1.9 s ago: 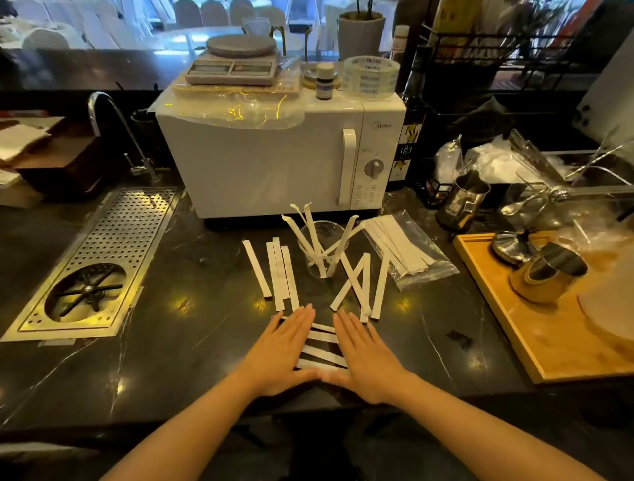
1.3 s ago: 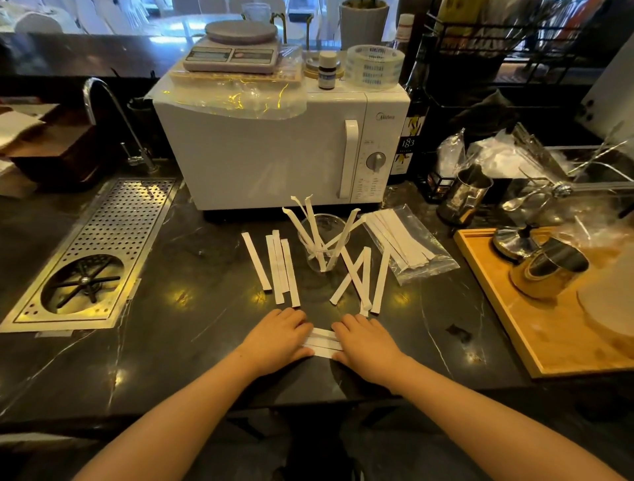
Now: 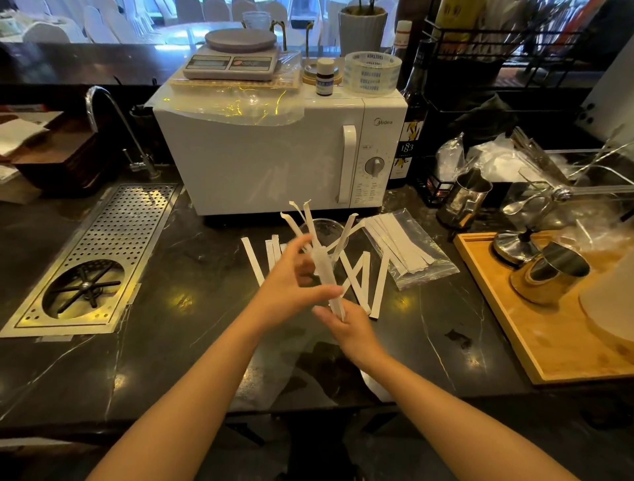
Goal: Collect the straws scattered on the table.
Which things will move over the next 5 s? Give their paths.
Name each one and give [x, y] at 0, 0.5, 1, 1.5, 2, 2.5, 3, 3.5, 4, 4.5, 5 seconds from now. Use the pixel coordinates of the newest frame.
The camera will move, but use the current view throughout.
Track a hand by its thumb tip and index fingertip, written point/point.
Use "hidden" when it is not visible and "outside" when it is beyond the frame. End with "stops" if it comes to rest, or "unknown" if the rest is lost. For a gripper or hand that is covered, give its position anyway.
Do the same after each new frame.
bunch of paper-wrapped straws: [326, 278] [323, 292] [297, 292] [286, 297] [291, 297] [295, 296] [301, 289] [291, 282] [260, 291] [223, 292] [208, 289]
bunch of paper-wrapped straws: [363, 281] [363, 281] [363, 281] [359, 280] [364, 276] [379, 289] [387, 268] [311, 285] [265, 292] [221, 292] [201, 288]
bunch of paper-wrapped straws: [268, 256] [268, 256] [268, 256] [268, 256] [268, 256] [268, 256] [268, 256] [268, 256] [268, 256] [268, 256] [257, 267]
left hand: [344, 286]/[324, 232] [346, 282]/[354, 309] [306, 260]/[306, 287] [298, 264]/[295, 290] [305, 267]/[302, 290] [309, 266]/[306, 288] [319, 258]/[313, 277] [323, 265]/[317, 256] [268, 253]/[269, 252] [232, 254]/[232, 255] [223, 256]/[218, 260]
right hand: [312, 304]/[312, 316] [316, 309]/[304, 299] [361, 274]/[393, 262] [342, 278]/[377, 265] [364, 282]/[371, 275] [382, 288]/[378, 287] [379, 269]/[387, 278] [301, 289]/[298, 296] [257, 285]/[257, 295] [250, 273]/[268, 249] [255, 273]/[287, 257]

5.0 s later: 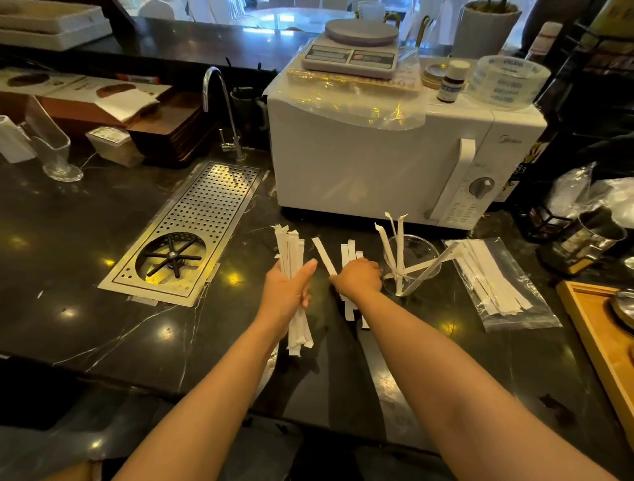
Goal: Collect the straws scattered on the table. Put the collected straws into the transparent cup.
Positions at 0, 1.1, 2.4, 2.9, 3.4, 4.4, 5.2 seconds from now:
bunch of paper-wrapped straws: [293, 291] [300, 290] [370, 274] [395, 284] [398, 299] [393, 304] [425, 226]
bunch of paper-wrapped straws: [349, 281] [351, 288] [407, 277] hidden hidden hidden hidden
left hand: [313, 259]/[308, 263] [319, 262]/[313, 272] [397, 257]/[402, 273] [415, 287]/[424, 280] [409, 304]/[413, 286] [404, 312]/[420, 292] [437, 221]/[442, 201]
right hand: [329, 277]/[362, 266] [354, 287]/[354, 280] [364, 311]/[367, 272] [380, 293]/[389, 258] [378, 304]/[385, 276] [383, 285]/[380, 274] [414, 191]/[407, 198]

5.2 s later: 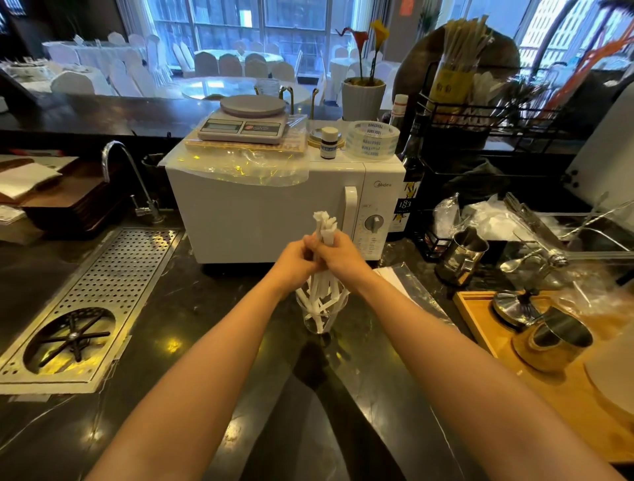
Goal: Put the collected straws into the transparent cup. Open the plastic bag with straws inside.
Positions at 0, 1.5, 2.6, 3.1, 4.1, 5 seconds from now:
bunch of paper-wrapped straws: [323, 266] [318, 285] stops
clear plastic zip bag: [414, 290] [414, 290] [414, 290] [410, 301] [425, 303] [345, 337]
batch of white wrapped straws: [394, 282] [394, 282] [394, 282] [401, 299] [415, 301] [333, 341]
left hand: [328, 260]/[333, 242] [300, 266]/[307, 249] [414, 251]/[406, 219] [406, 299]/[379, 275] [405, 305]/[411, 304] [318, 301]/[329, 300]
right hand: [303, 237]/[300, 244] [323, 283]/[322, 246] [415, 253]/[433, 229] [416, 298]/[435, 277] [445, 301]/[448, 296] [378, 312]/[377, 316]

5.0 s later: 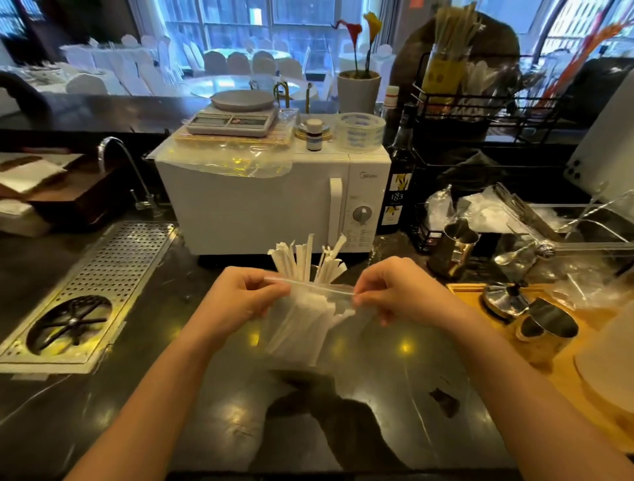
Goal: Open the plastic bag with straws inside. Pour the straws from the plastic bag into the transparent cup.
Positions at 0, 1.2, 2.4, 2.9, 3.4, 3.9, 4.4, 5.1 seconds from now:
clear plastic zip bag: [311, 319] [275, 353] [272, 350] [274, 352] [283, 357] [277, 368] [264, 351] [258, 324]
batch of white wrapped straws: [305, 325] [271, 377] hidden hidden [283, 360] [275, 374] [260, 358] [244, 329]
left hand: [289, 285]/[300, 285] [298, 319]/[305, 340] [273, 308]/[281, 335] [274, 312]/[279, 343] [258, 328]/[253, 348] [261, 332]/[252, 331] [230, 306]/[222, 323] [275, 271]/[260, 278]
right hand: [348, 297]/[348, 301] [284, 342]/[293, 338] [274, 321]/[270, 343] [273, 322]/[268, 348] [305, 327]/[311, 342] [296, 341]/[292, 329] [309, 315]/[314, 322] [271, 258]/[237, 314]

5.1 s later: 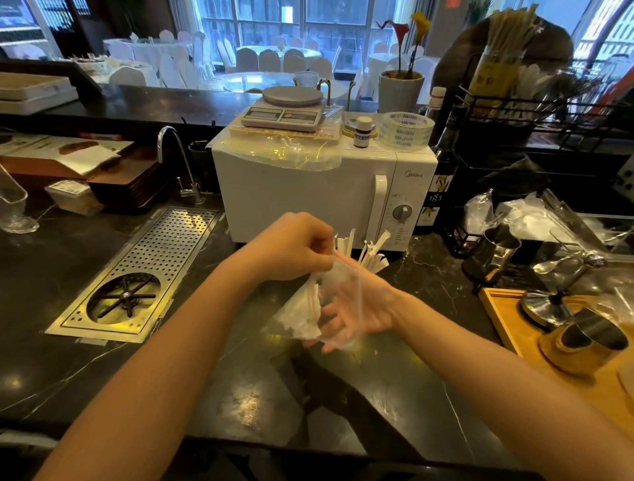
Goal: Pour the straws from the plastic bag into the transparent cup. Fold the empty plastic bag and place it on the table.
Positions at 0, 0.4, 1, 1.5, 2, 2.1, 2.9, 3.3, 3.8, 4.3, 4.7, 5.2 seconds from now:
clear plastic zip bag: [319, 305] [326, 311] [350, 235] [360, 208] [352, 231] [352, 231] [352, 215] [362, 175] [416, 168] [455, 252] [454, 278] [437, 296]
batch of white wrapped straws: [300, 310] [321, 305] [348, 232] [359, 207] [350, 245] [349, 251] [351, 260] stops
left hand: [334, 258]/[324, 263] [366, 258]/[359, 269] [334, 212]/[344, 207] [354, 191]/[356, 161] [347, 215]/[353, 196] [346, 215]/[352, 195] [344, 209]/[351, 190] [342, 174]/[341, 170] [384, 133]/[372, 143] [424, 227]/[432, 203] [435, 272]/[428, 230] [423, 271]/[403, 245]
right hand: [326, 246]/[291, 297] [307, 298]/[300, 309] [350, 215]/[340, 211] [358, 189]/[353, 177] [354, 212]/[353, 192] [355, 210]/[355, 189] [363, 193]/[356, 180] [392, 156]/[380, 151] [463, 138]/[453, 159] [494, 224]/[506, 207] [489, 269]/[485, 237] [462, 275]/[458, 265]

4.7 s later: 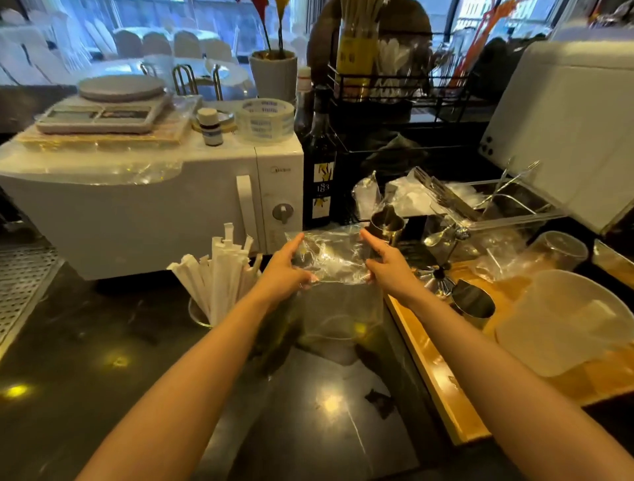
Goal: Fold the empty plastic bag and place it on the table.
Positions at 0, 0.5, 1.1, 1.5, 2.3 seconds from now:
clear plastic zip bag: [337, 278] [332, 294] [323, 295] stops
left hand: [314, 276]/[303, 229] [313, 271]/[292, 246] [297, 307]/[298, 280] [315, 291]/[304, 267] [322, 307]/[304, 285]
right hand: [369, 261]/[363, 226] [354, 267]/[351, 255] [354, 302]/[345, 292] [330, 282]/[332, 258] [331, 307]/[338, 280]

